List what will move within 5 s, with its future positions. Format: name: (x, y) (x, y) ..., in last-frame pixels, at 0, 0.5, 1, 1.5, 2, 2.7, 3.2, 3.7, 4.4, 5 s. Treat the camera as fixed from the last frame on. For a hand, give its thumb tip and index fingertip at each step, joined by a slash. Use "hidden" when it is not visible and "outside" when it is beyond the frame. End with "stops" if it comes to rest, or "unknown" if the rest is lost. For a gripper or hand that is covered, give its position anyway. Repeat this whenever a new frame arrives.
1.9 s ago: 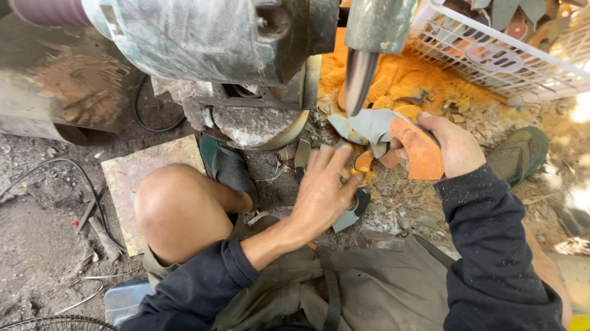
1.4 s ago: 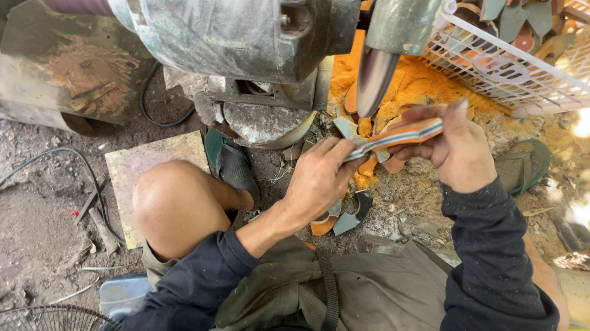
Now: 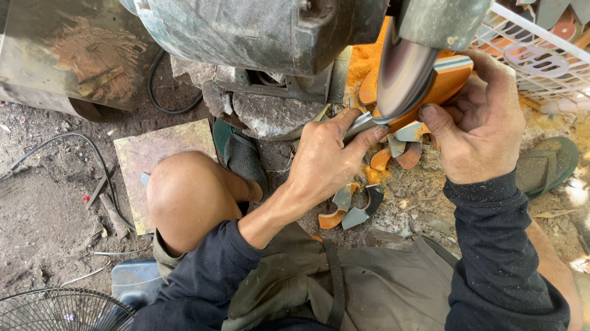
curved steel blade with orange handle: (417, 103) (416, 104) (411, 110) (406, 110) (400, 115) (395, 121) (386, 129) (390, 131) (410, 117) (406, 113)
left hand: (382, 132)/(369, 126) (381, 131)/(365, 123) (376, 133)/(363, 128) (373, 134)/(358, 123) (370, 133)/(350, 120) (365, 138)/(345, 129) (355, 146)/(337, 131) (352, 176)/(359, 143) (371, 128)/(370, 126) (370, 118)/(372, 119)
right hand: (425, 105)/(468, 53) (422, 104)/(463, 54) (419, 110)/(455, 63) (416, 108)/(446, 72) (409, 115)/(440, 73) (401, 123)/(425, 84) (392, 131)/(414, 95) (406, 148)/(415, 115) (433, 117)/(452, 54) (435, 102)/(449, 52)

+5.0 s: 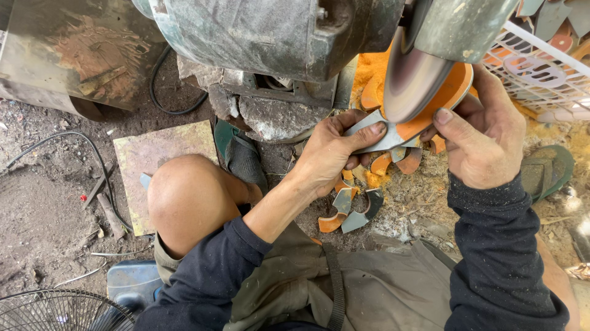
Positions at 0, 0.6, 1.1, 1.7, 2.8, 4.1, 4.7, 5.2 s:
curved steel blade with orange handle: (415, 122) (416, 124) (411, 126) (402, 131) (393, 138) (401, 168) (427, 124) (422, 122)
left hand: (379, 126)/(380, 127) (380, 124)/(379, 128) (376, 126)/(375, 129) (368, 128)/(367, 129) (355, 132)/(356, 130) (365, 160)/(359, 136) (367, 162)/(357, 150) (367, 165)/(358, 154)
right hand: (445, 112)/(458, 64) (446, 114)/(460, 59) (438, 116)/(459, 67) (426, 126)/(454, 73) (407, 152)/(444, 103) (438, 156)/(437, 140) (431, 131)/(432, 121) (414, 152)/(437, 144)

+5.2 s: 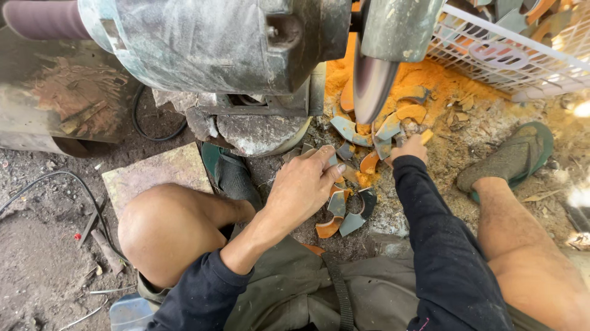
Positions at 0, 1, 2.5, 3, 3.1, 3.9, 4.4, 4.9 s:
curved steel blade with reddish-orange striped handle: (411, 136) (389, 153) (414, 137) (390, 160) (390, 157) (386, 133) (392, 133) (395, 138)
left hand: (342, 167)/(333, 158) (372, 191)/(373, 175) (419, 158)/(422, 147) (397, 196)/(395, 192) (389, 196)/(383, 172) (413, 148)/(394, 128) (426, 149)/(419, 140) (426, 163)/(422, 159)
right hand: (396, 147)/(417, 136) (406, 145)/(398, 122) (386, 97)/(376, 88) (393, 141)/(380, 129) (400, 140)/(387, 127) (397, 129)/(388, 99) (398, 121)/(387, 97) (396, 115)/(386, 96)

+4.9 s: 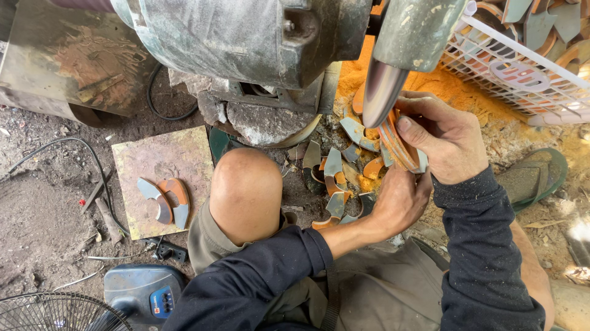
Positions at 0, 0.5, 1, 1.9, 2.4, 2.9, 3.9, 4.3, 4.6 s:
curved steel blade with reddish-orange striped handle: (398, 145) (394, 149) (389, 145) (386, 136) (386, 131) (388, 124) (387, 150) (417, 132) (417, 123)
left hand: (427, 175)/(423, 170) (420, 187)/(414, 190) (408, 192)/(395, 207) (395, 182)/(390, 183) (395, 170)/(391, 173) (398, 162)/(401, 166) (346, 157)/(349, 142) (359, 177)/(347, 144) (398, 154)/(400, 148)
right hand: (401, 123)/(395, 103) (400, 124)/(397, 101) (400, 121)/(401, 97) (402, 109)/(409, 86) (404, 100)/(410, 80) (409, 89)/(414, 76) (414, 161)/(399, 133) (409, 160)/(410, 150) (446, 111)/(428, 113)

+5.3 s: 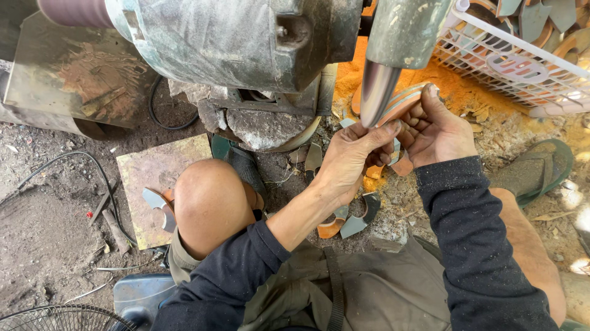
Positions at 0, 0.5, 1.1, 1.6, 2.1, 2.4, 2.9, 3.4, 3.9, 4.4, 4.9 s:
curved steel blade with reddish-orange striped handle: (402, 103) (408, 95) (404, 92) (395, 107) (393, 117) (389, 123) (386, 131) (403, 148) (403, 174) (392, 131) (391, 116)
left hand: (392, 129)/(391, 135) (391, 127)/(394, 138) (394, 126)/(403, 134) (398, 131)/(406, 135) (403, 139)/(406, 140) (404, 146)/(407, 148) (403, 160)/(408, 161) (412, 211)/(405, 189) (363, 187)/(369, 149) (367, 156)/(356, 151) (364, 145)/(358, 133)
right hand: (437, 89)/(415, 99) (434, 83)/(414, 92) (419, 74)/(414, 85) (406, 78)/(405, 82) (396, 88)/(395, 84) (390, 99)/(392, 92) (385, 116)/(393, 111) (414, 142)/(403, 145) (432, 126)/(390, 168) (399, 139)/(428, 93) (395, 118)/(431, 72)

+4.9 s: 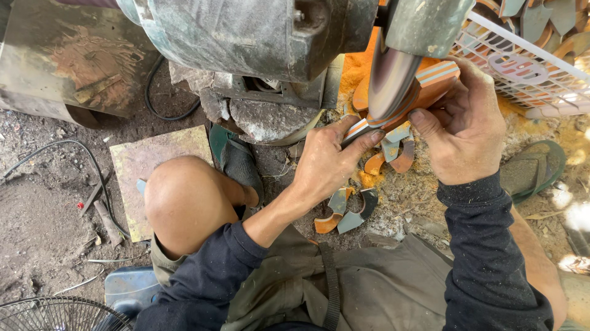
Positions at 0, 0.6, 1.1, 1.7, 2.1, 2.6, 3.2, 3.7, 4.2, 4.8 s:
curved steel blade with reddish-orange striped handle: (407, 106) (408, 105) (403, 107) (396, 112) (390, 118) (384, 123) (372, 133) (383, 141) (396, 120) (395, 118)
left hand: (379, 135)/(370, 123) (376, 136)/(366, 121) (371, 136)/(362, 122) (367, 137)/(355, 125) (366, 138)/(355, 131) (360, 141)/(349, 133) (347, 153)/(337, 148) (350, 158)/(349, 141) (362, 129)/(362, 126) (360, 123)/(362, 126)
right hand: (412, 108)/(451, 61) (412, 109)/(446, 64) (406, 110)/(438, 69) (401, 113)/(430, 70) (396, 117)/(424, 76) (393, 123)/(413, 87) (380, 138)/(393, 109) (404, 147)/(411, 116) (422, 117)/(437, 57) (419, 105)/(434, 53)

